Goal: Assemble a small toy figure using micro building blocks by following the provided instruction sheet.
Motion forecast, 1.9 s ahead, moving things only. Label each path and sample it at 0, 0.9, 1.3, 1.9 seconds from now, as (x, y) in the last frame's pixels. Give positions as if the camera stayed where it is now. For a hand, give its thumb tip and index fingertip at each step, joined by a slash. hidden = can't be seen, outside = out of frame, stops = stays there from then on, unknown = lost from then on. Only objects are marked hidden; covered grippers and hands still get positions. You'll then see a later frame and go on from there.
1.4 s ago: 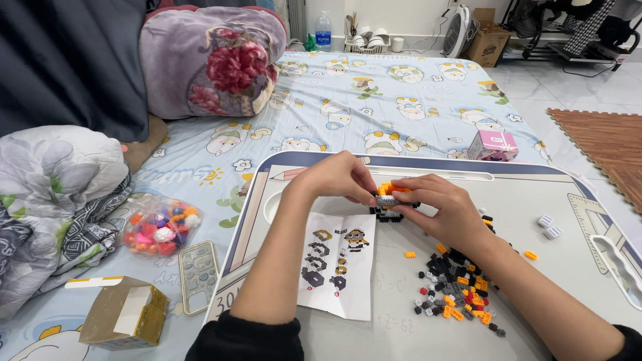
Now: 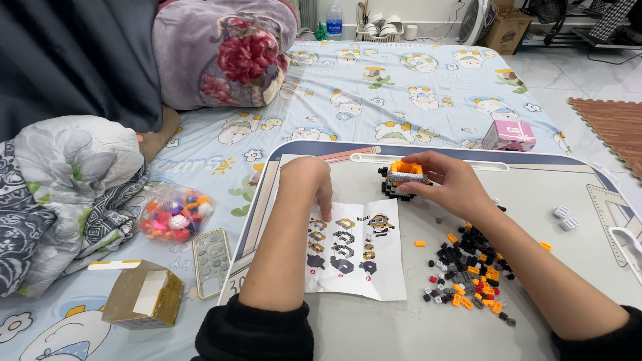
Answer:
partly built micro block figure: (403, 180) (414, 169) stops
white instruction sheet: (351, 249) (368, 238) stops
small black building block: hidden hidden (459, 227) (436, 226)
left hand: (324, 223)/(322, 204) (375, 210)/(387, 200) (434, 238)/(447, 222) (426, 234)/(437, 224)
right hand: (402, 190)/(405, 157) (418, 246)/(417, 241) (468, 235)/(466, 228) (442, 244)/(449, 238)

